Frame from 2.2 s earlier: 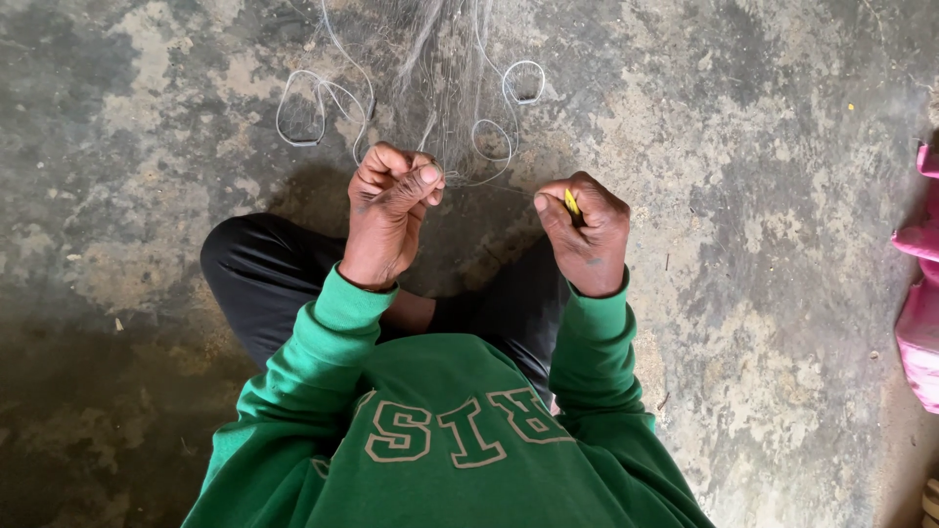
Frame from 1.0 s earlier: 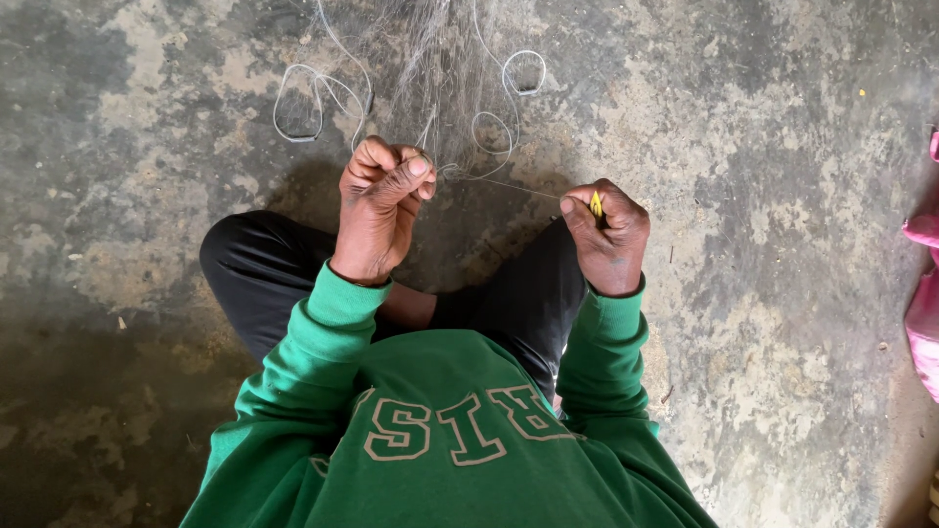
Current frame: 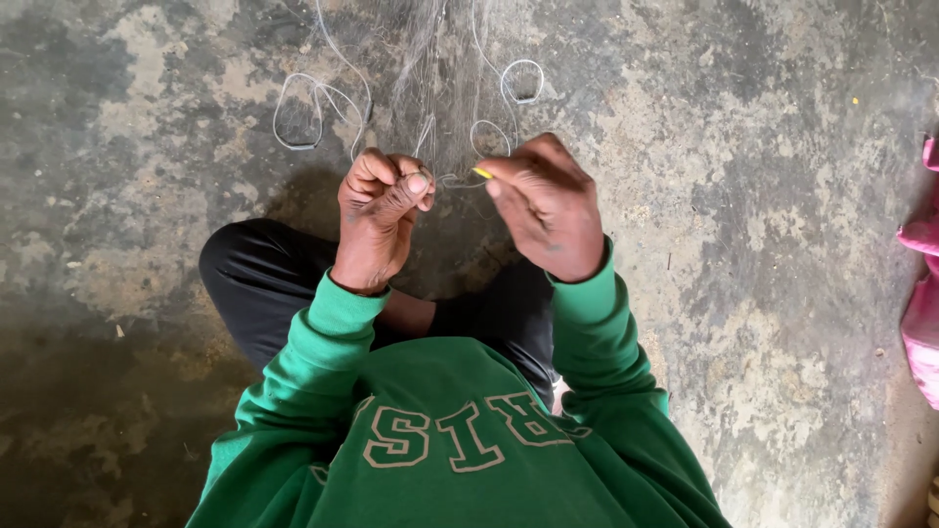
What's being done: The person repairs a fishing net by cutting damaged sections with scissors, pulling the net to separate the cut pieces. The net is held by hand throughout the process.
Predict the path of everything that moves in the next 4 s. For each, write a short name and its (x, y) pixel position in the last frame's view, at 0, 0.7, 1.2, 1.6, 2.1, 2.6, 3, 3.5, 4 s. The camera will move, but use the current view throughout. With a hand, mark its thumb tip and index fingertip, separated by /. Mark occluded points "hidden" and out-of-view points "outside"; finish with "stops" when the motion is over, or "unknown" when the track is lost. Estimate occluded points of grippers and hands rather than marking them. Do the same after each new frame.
yellow netting needle: (484, 173) (415, 159) (460, 199) (478, 169) (459, 177) (560, 262) (498, 379) (483, 211) (448, 175)
clear fishing net with white weighted cord: (437, 91) (419, 75) (427, 84) (436, 87) (442, 89) (440, 88) (443, 91) (446, 91) (442, 84)
left hand: (423, 180)/(391, 187) (423, 178)/(385, 189) (422, 173)/(392, 181) (411, 173)/(382, 181) (425, 174)/(393, 181) (419, 176)/(392, 183) (422, 182)/(395, 186) (437, 193)/(395, 202) (446, 193)/(408, 201)
right hand: (496, 177)/(482, 166) (428, 154)/(424, 157) (459, 183)/(446, 182) (491, 168)/(484, 166) (471, 178)/(469, 155) (607, 282)/(590, 289) (497, 382)/(478, 393) (487, 225)/(473, 203) (448, 179)/(442, 155)

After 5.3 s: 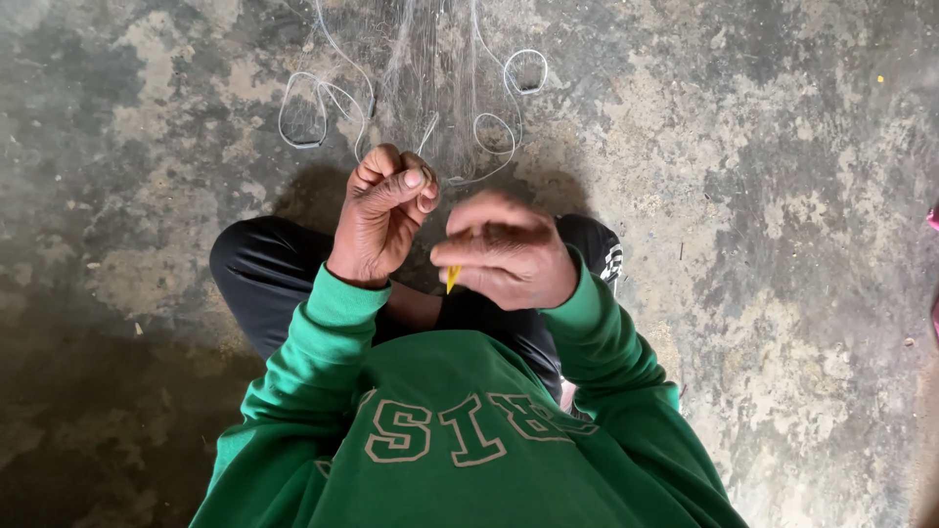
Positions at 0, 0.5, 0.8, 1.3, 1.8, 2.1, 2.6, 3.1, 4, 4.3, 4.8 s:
yellow netting needle: (452, 277) (519, 226) (645, 306) (449, 296) (416, 296) (454, 195) (432, 208) (782, 369) (547, 222) (554, 244) (564, 230)
clear fishing net with white weighted cord: (436, 88) (441, 86) (440, 86) (451, 91) (458, 93) (450, 95) (451, 94) (459, 95) (458, 95) (461, 99) (453, 94)
left hand: (420, 178)/(390, 187) (402, 176)/(373, 183) (397, 174)/(368, 184) (416, 181)/(384, 189) (422, 217)/(407, 196) (391, 198)/(393, 196) (419, 193)/(422, 201) (453, 190)/(443, 181) (452, 174)/(464, 179) (440, 142)/(499, 155) (401, 164)/(431, 135)
right hand: (447, 267)/(433, 253) (520, 240)/(510, 225) (649, 311)/(626, 322) (449, 302)/(434, 274) (412, 304)/(396, 285) (472, 197)/(461, 201) (451, 206)/(435, 209) (792, 375)/(787, 383) (554, 213)/(540, 211) (566, 237)/(549, 238) (572, 219)/(556, 220)

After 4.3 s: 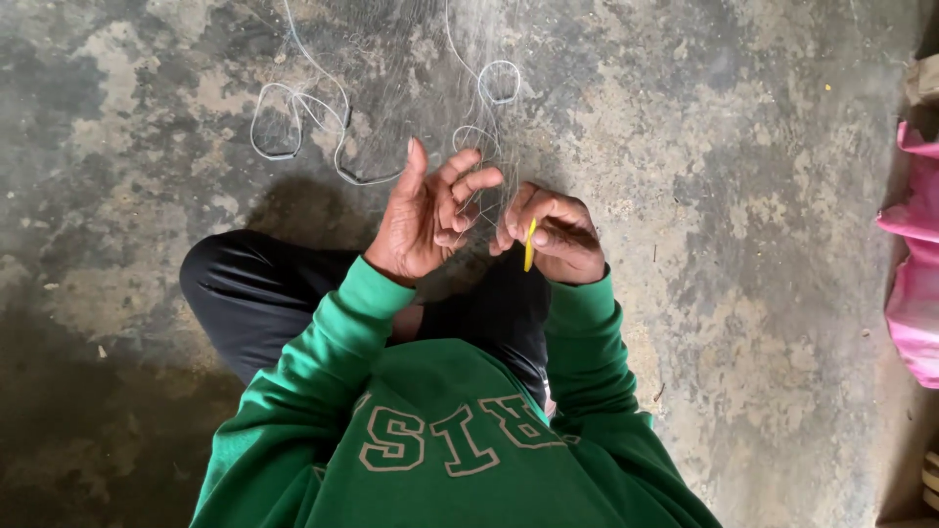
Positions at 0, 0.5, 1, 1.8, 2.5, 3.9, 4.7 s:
yellow netting needle: (530, 243) (539, 231) (534, 221) (506, 171) (484, 132) (415, 225) (380, 237)
clear fishing net with white weighted cord: (433, 103) (425, 98) (422, 97) (414, 89) (399, 105) (412, 118) (418, 115)
left hand: (413, 146)/(473, 158) (375, 167)/(404, 138) (356, 182)/(376, 136) (456, 226)/(456, 219) (514, 235)/(518, 227) (366, 228)/(380, 228) (375, 228)/(388, 217)
right hand: (541, 236)/(525, 238) (546, 219)/(531, 221) (540, 215)/(526, 214) (453, 510)/(407, 516) (508, 150)/(520, 153) (420, 229)/(407, 217) (373, 243)/(361, 241)

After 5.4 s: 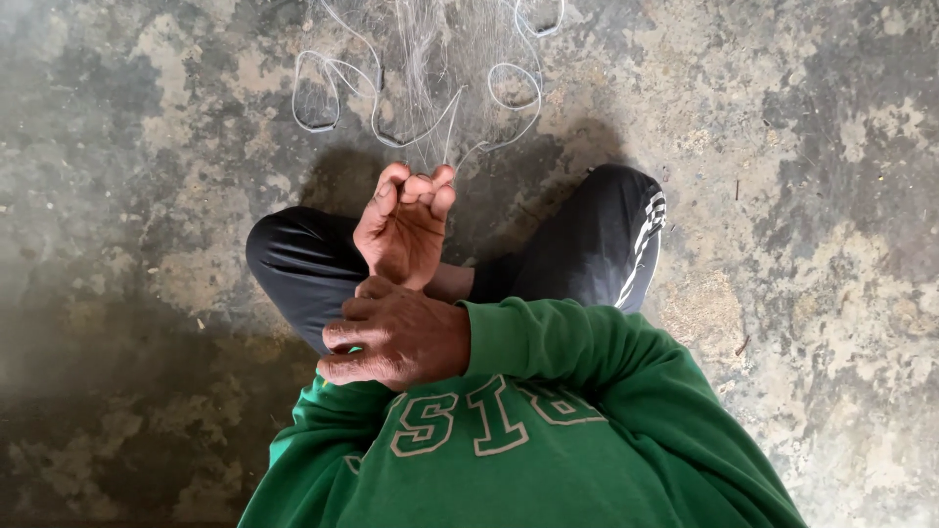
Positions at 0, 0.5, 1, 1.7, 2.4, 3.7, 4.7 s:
yellow netting needle: (366, 326) (342, 403) (365, 433) (447, 170) (412, 179) (492, 131) (398, 167)
clear fishing net with white weighted cord: (443, 82) (440, 82) (440, 82) (407, 62) (406, 64) (403, 94) (347, 101)
left hand: (390, 191)/(404, 172) (385, 192)/(396, 177) (416, 214)/(422, 194) (399, 169)/(427, 189) (432, 168)/(445, 192) (513, 207)/(523, 193) (472, 209)/(490, 195)
right hand: (336, 363)/(333, 362) (345, 385)/(349, 393) (370, 430)/(362, 437) (439, 169)/(439, 174) (421, 172)/(406, 161) (539, 123)/(525, 129) (413, 143)/(400, 149)

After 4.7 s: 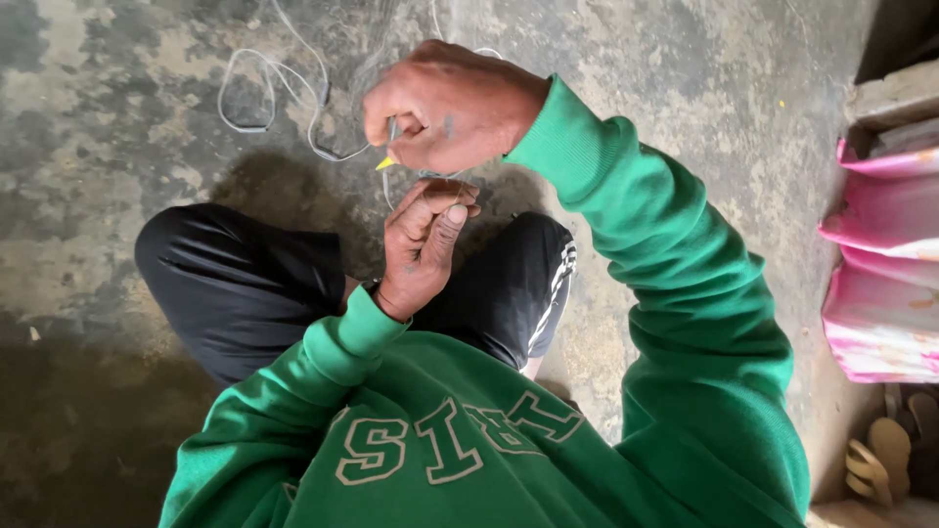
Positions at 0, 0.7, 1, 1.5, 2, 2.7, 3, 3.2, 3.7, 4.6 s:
yellow netting needle: (386, 163) (368, 248) (344, 236) (420, 177) (382, 163) (389, 170) (374, 183) (301, 308) (320, 351) (330, 344)
clear fishing net with white weighted cord: (352, 88) (407, 123) (400, 113) (376, 80) (361, 100) (365, 103) (378, 99) (383, 103) (395, 108) (395, 115)
left hand: (457, 211)/(471, 203) (401, 193)/(425, 205) (372, 197)/(406, 196) (353, 156)/(396, 170) (343, 168)/(388, 182) (360, 170)/(403, 185) (384, 181)/(407, 197) (389, 165)/(418, 178) (372, 176)/(411, 180) (371, 196)/(402, 210)
right hand: (406, 142)/(390, 146) (309, 291)/(313, 274) (355, 239)/(346, 234) (412, 184)/(404, 193) (389, 162)/(386, 161) (401, 167)/(398, 167) (366, 183)/(360, 177) (316, 276)/(305, 280) (324, 357)/(313, 362) (334, 348)/(325, 359)

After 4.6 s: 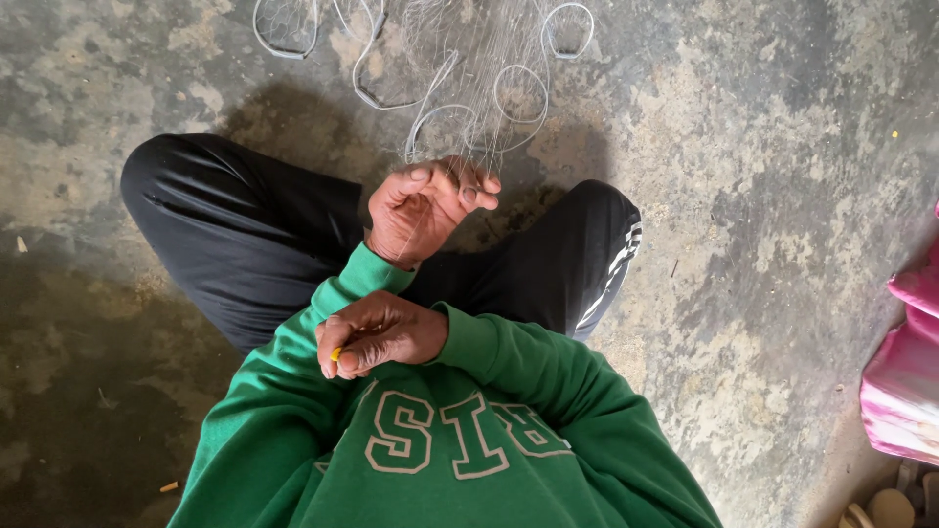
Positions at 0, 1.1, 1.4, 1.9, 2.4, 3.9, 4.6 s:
yellow netting needle: (336, 355) (447, 229) (493, 151) (514, 125) (513, 131) (494, 220) (481, 137)
clear fishing net with white weighted cord: (469, 73) (457, 54) (450, 39) (447, 46) stops
left hand: (418, 173)/(453, 198) (404, 129)/(442, 162) (422, 133)/(460, 169) (429, 134)/(468, 171) (435, 135)/(475, 173) (426, 121)/(464, 173) (457, 127)/(490, 169)
right hand: (341, 361)/(327, 372) (463, 227)/(437, 229) (467, 141)/(461, 143) (474, 128)/(476, 144) (475, 125)/(467, 133) (532, 200)/(514, 203) (500, 132)/(500, 130)

